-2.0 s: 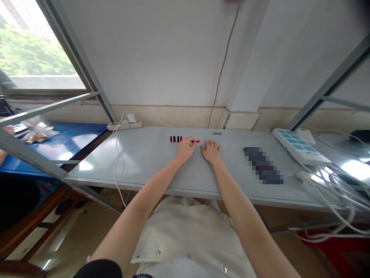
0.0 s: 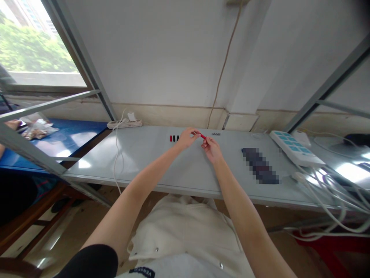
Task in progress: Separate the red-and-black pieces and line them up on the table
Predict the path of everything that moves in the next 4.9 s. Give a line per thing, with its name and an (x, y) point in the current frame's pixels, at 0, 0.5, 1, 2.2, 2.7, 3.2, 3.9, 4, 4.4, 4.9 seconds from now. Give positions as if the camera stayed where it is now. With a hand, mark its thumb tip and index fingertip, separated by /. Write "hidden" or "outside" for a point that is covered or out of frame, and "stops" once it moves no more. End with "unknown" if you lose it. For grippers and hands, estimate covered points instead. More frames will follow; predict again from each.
small red piece: (203, 137) (188, 134) (186, 137) (185, 138) (185, 138) (185, 138) (184, 138) (184, 138) (189, 138) (197, 141)
left hand: (200, 135)/(201, 135) (190, 135)/(187, 135) (188, 136)/(185, 136) (193, 143)/(194, 144) (192, 145)/(193, 147) (182, 136)/(183, 139) (177, 135)/(179, 137) (178, 135)/(179, 137) (178, 135)/(179, 138) (195, 143)/(195, 141)
right hand: (206, 136)/(206, 139) (208, 138)/(209, 139) (207, 139)/(208, 139) (205, 139)/(207, 140) (205, 140)/(206, 141) (194, 146)/(193, 144) (182, 142)/(185, 141) (182, 142)/(185, 141) (188, 142)/(189, 142) (200, 143)/(199, 141)

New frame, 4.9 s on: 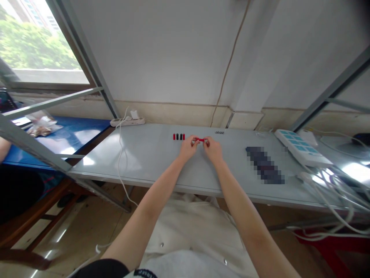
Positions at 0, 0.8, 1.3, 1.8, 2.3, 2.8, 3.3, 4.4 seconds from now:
small red piece: (202, 140) (199, 139) (203, 141) (199, 145) (199, 145) (207, 134) stops
right hand: (204, 142)/(203, 139) (211, 135)/(210, 145) (213, 135)/(211, 141) (199, 142)/(201, 144) (198, 147)/(199, 148) (206, 136)/(207, 137) (206, 134)/(207, 134) (209, 137)/(209, 136)

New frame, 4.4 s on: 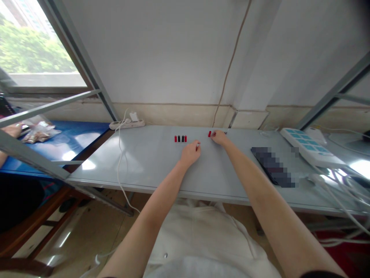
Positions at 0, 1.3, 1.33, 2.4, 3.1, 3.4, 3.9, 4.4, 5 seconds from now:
small red piece: (186, 139) (205, 144) (205, 144) (200, 143) (203, 149) (204, 150) (213, 139) (211, 136) (210, 137)
left hand: (199, 147)/(201, 144) (204, 142)/(201, 144) (204, 142)/(201, 144) (199, 139)/(198, 142) (203, 144)/(205, 145) (203, 145)/(205, 145) (202, 149)/(203, 144) stops
right hand: (212, 138)/(211, 137) (209, 138)/(208, 149) (209, 138)/(208, 149) (209, 139)/(210, 141) (202, 150)/(201, 152) (203, 152)/(203, 154) (211, 142)/(213, 143) (209, 138)/(211, 139) (214, 142)/(214, 142)

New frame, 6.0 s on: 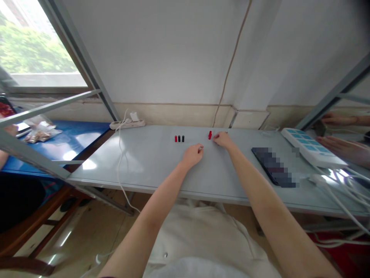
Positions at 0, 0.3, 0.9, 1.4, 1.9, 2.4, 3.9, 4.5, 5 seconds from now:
small black piece: (183, 139) (183, 139) (196, 142) (208, 146) (207, 144) (205, 144) (201, 147) (213, 142) (212, 139)
left hand: (202, 150)/(204, 148) (202, 149)/(203, 147) (188, 143)/(184, 135) (206, 145)/(204, 144) (205, 143)/(205, 143) (202, 140)/(201, 146) (201, 143)/(201, 145) (201, 145)/(200, 147) (202, 147)/(202, 149)
right hand: (214, 140)/(213, 140) (212, 139)/(212, 140) (215, 145)/(218, 143) (212, 139)/(210, 149) (213, 139)/(211, 151) (209, 141)/(210, 151) (201, 150)/(201, 149) (212, 145)/(212, 146) (211, 141)/(211, 142)

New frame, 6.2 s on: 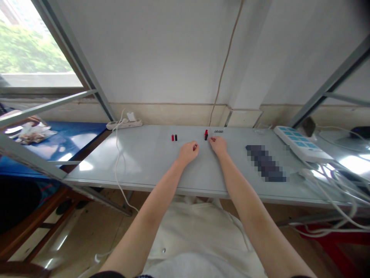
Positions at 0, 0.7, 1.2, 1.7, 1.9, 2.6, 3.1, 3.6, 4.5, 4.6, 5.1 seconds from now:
small black piece: (176, 137) (186, 139) (194, 139) (201, 142) (201, 141) (199, 142) (195, 142) (192, 138) (195, 145) stops
left hand: (198, 147)/(199, 148) (183, 143)/(176, 132) (191, 139)/(191, 138) (200, 142)/(197, 141) (200, 142)/(198, 140) (196, 138)/(197, 146) (191, 137)/(192, 145) (189, 134)/(189, 140) (197, 139)/(196, 142) (197, 138)/(196, 142) (195, 142)/(197, 144)
right hand: (209, 139)/(210, 140) (209, 141)/(209, 142) (205, 137)/(204, 145) (206, 137)/(206, 147) (206, 137)/(207, 147) (204, 138)/(207, 147) (200, 142)/(200, 146) (202, 139)/(203, 144) (196, 146)/(199, 147) (196, 147)/(199, 147) (195, 150)/(197, 151)

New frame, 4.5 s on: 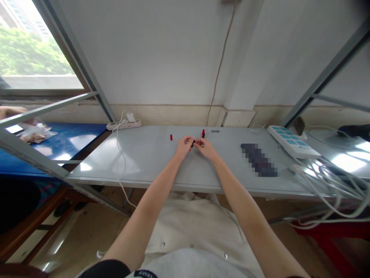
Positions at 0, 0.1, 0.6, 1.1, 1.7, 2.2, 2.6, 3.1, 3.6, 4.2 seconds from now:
small black piece: (193, 144) (192, 144) (193, 145) (205, 140) stops
left hand: (194, 137)/(193, 141) (194, 137)/(193, 141) (192, 140)/(194, 142) (194, 143)/(194, 145) (196, 143)/(196, 146) (196, 144)/(197, 146) (196, 144)/(197, 146) (197, 144)/(197, 146) (189, 136)/(188, 133) (164, 138)/(162, 135)
right hand: (193, 144)/(196, 145) (193, 145)/(196, 146) (192, 148)/(194, 149) (205, 142)/(205, 143) (204, 140)/(204, 141) (204, 142)/(205, 142) (204, 142)/(205, 142) (207, 142)/(208, 142) (206, 144)/(208, 142) (204, 148)/(209, 151)

